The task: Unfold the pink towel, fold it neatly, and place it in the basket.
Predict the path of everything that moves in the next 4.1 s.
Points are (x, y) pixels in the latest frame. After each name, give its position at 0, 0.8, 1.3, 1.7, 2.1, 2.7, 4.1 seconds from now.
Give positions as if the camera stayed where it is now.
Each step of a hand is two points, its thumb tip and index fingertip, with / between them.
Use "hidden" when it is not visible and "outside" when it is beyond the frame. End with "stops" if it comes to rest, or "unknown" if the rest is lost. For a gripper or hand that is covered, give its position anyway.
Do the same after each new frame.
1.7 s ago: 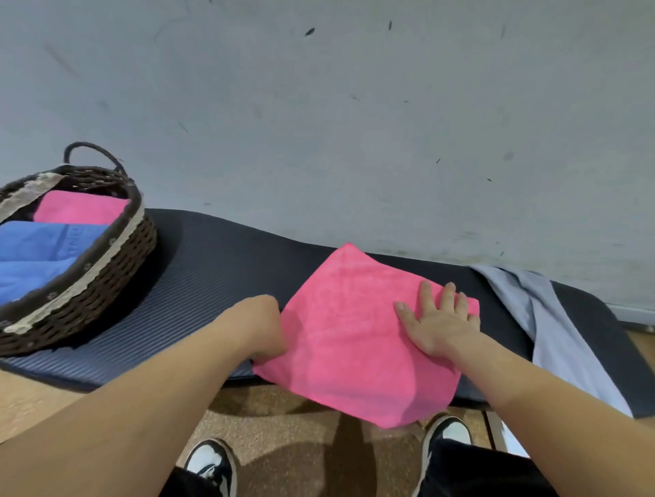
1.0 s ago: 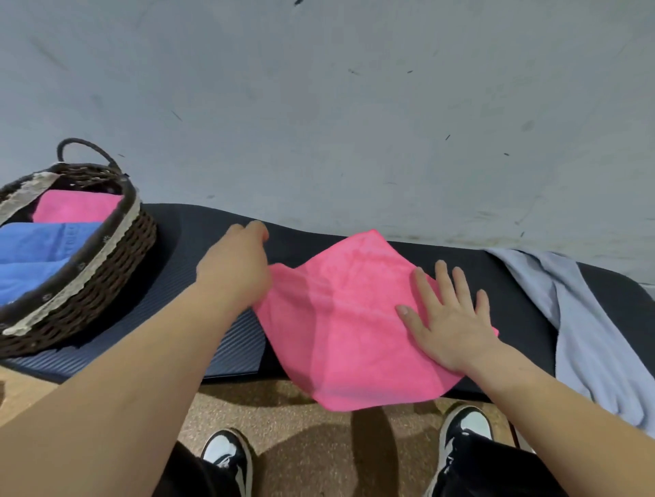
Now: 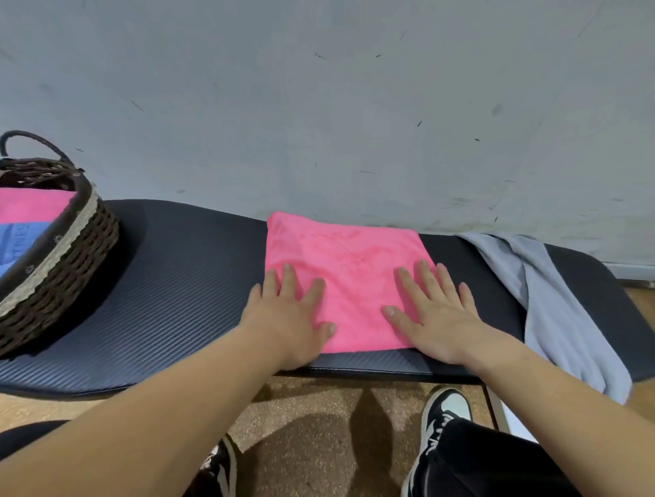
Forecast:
pink towel: (353, 285) (350, 297) (347, 332) (347, 302) (344, 306) (329, 301) (383, 304)
left hand: (334, 320)/(320, 272) (291, 354)/(304, 341) (275, 334)/(261, 343) (271, 255)/(273, 261) (277, 289)/(269, 265) (268, 274)/(261, 273) (356, 308)/(345, 285)
right hand: (387, 308)/(399, 268) (407, 367)/(393, 335) (440, 329)/(443, 341) (425, 258)/(425, 269) (410, 258)/(419, 256) (367, 307)/(371, 267) (399, 293)/(434, 302)

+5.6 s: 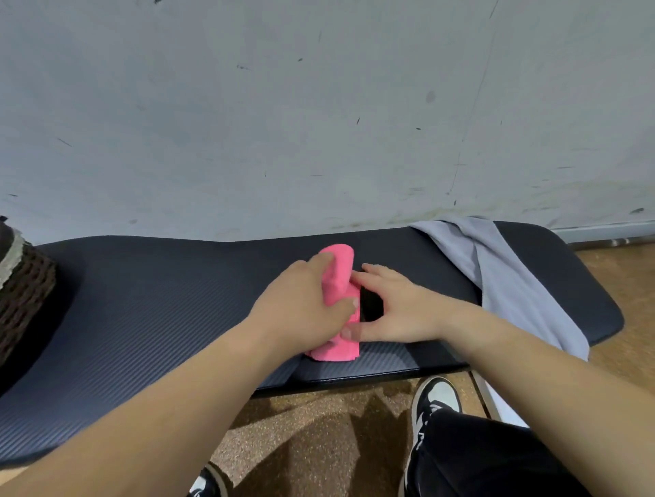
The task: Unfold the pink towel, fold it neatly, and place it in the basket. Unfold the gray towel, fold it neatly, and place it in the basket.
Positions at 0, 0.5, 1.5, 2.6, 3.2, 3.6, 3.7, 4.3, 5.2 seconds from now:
pink towel: (337, 302) (345, 307) (160, 291) outside outside stops
gray towel: (510, 285) (510, 285) (510, 285) (510, 285) (510, 285) (510, 285) (510, 285) (498, 299) (389, 289)
left hand: (351, 294)/(336, 263) (360, 310)/(320, 286) (84, 321)/(81, 287) outside outside (264, 242)/(277, 228) (318, 257)/(329, 244) (353, 297)/(365, 274) (282, 286)/(282, 294)
right hand: (341, 331)/(341, 276) (356, 294)/(372, 302) (155, 287)/(186, 280) outside outside/(9, 241) (311, 238)/(330, 262) (367, 247)/(383, 263) (491, 262)/(490, 267) (397, 208)/(404, 219)

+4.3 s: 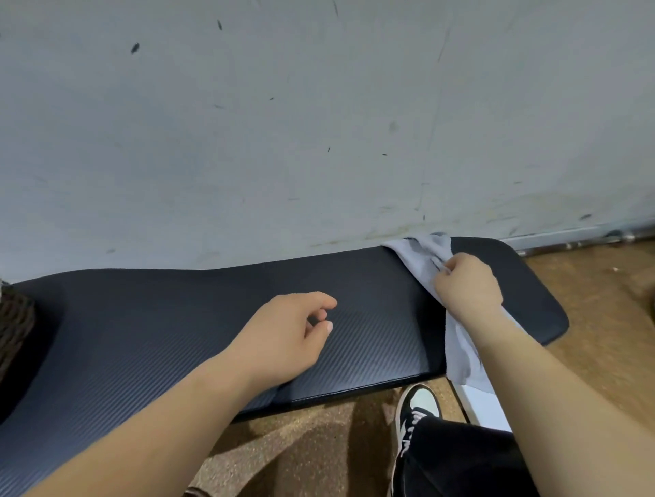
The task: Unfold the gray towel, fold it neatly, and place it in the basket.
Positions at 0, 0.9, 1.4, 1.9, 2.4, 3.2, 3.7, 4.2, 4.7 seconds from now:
gray towel: (455, 313) (352, 319) (306, 393) (309, 393) (301, 357) (290, 345) (271, 334) (270, 336) (281, 335)
left hand: (328, 320)/(338, 297) (263, 314)/(262, 321) (204, 312)/(202, 337) (168, 327)/(165, 336) (188, 297)/(195, 284) (166, 348)/(138, 356) (142, 284)/(141, 300) (141, 310)/(135, 324) (207, 321)/(195, 297)
right hand: (451, 277)/(451, 282) (358, 245)/(365, 255) (401, 273)/(397, 287) (410, 255)/(407, 263) (293, 316)/(298, 305) (246, 329)/(263, 282) (221, 321)/(242, 287) (224, 311)/(246, 284) (233, 331)/(257, 288)

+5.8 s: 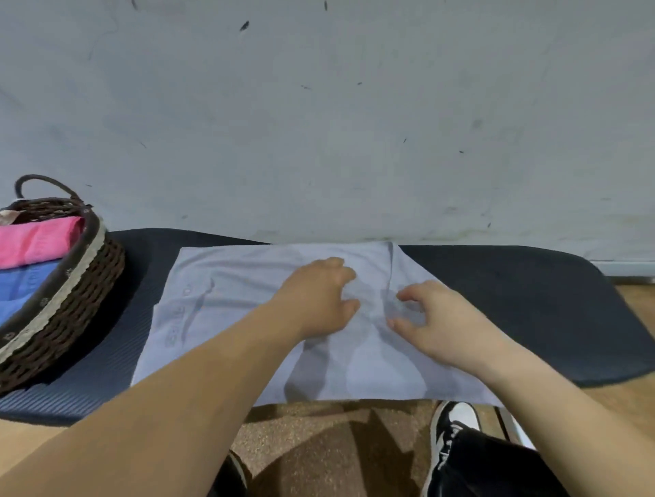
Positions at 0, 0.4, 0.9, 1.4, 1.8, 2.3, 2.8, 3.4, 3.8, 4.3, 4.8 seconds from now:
gray towel: (312, 328) (329, 319) (392, 321) (382, 317) (405, 329) (439, 338) (390, 329) (316, 315) (293, 311) (305, 325) (391, 320)
left hand: (359, 300)/(350, 275) (412, 301)/(410, 305) (484, 225)/(481, 210) (487, 306)/(475, 269) (498, 273)/(516, 254) (519, 244)/(515, 248) (446, 227)/(463, 221) (256, 239)/(251, 238) (224, 233)/(221, 232) (271, 318)/(243, 293) (307, 307)/(301, 295)
right hand: (385, 320)/(396, 294) (492, 349)/(504, 336) (546, 324)/(551, 337) (559, 347)/(571, 369) (568, 340)/(590, 355) (566, 331)/(587, 346) (518, 320)/(540, 334) (259, 332)/(279, 333) (191, 326)/(211, 334) (326, 313)/(337, 274) (432, 316)/(444, 283)

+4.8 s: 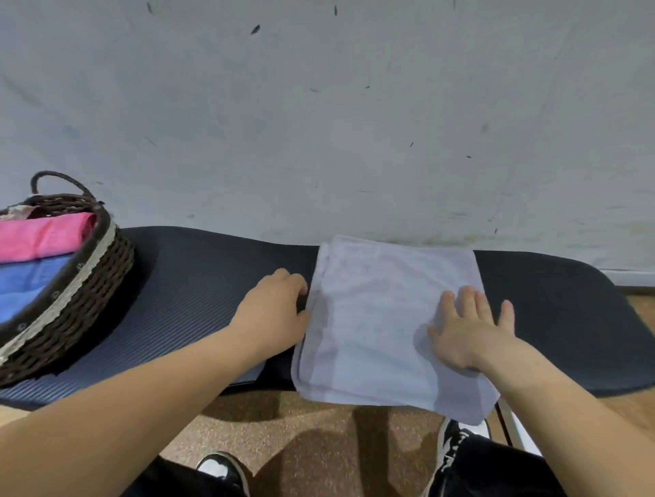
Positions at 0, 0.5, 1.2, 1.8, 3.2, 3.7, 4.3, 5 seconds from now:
gray towel: (394, 323) (400, 320) (386, 326) (381, 328) (347, 319) (373, 328) (368, 320) (367, 315)
left hand: (311, 307)/(305, 295) (316, 349)/(298, 357) (305, 346)/(286, 358) (287, 352)/(274, 355) (247, 318)/(242, 293) (349, 326)/(330, 290) (363, 349)/(350, 296) (306, 386)/(322, 349)
right hand: (436, 320)/(448, 288) (349, 332)/(358, 306) (344, 234)/(344, 241) (326, 236)/(329, 241) (372, 290)/(379, 258) (390, 325)/(428, 297) (376, 323)/(380, 281) (371, 391)/(373, 327)

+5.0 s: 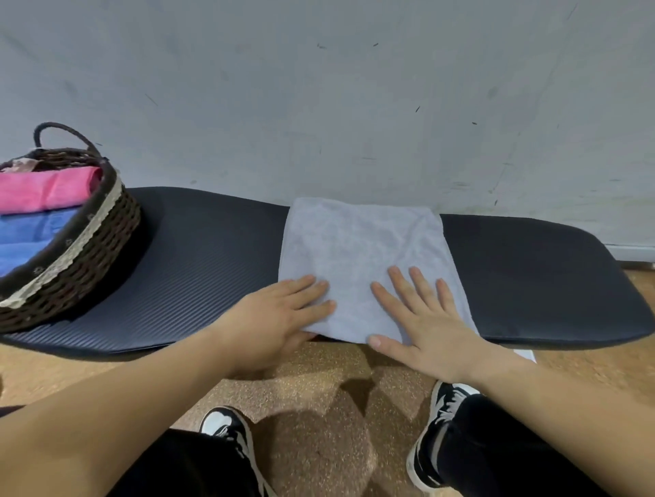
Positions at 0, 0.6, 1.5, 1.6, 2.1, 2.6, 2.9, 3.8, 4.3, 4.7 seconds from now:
gray towel: (370, 268) (366, 295) (355, 276) (356, 275) (335, 270) (382, 276) (392, 279) (388, 273) (366, 265) (385, 268)
left hand: (312, 333)/(327, 301) (293, 314)/(280, 324) (303, 257)/(290, 232) (302, 261)/(288, 248) (280, 227)/(262, 235) (391, 223)/(377, 227) (428, 242)/(411, 236) (368, 264)/(344, 242) (346, 250)/(339, 233) (399, 255)/(400, 249)
right hand: (374, 337)/(376, 281) (451, 313)/(452, 320) (417, 236)/(426, 228) (413, 242)/(419, 225) (387, 273)/(387, 239) (413, 248)/(409, 251) (422, 248)/(429, 269) (404, 291)/(403, 237) (389, 294)/(391, 237) (389, 297)/(391, 238)

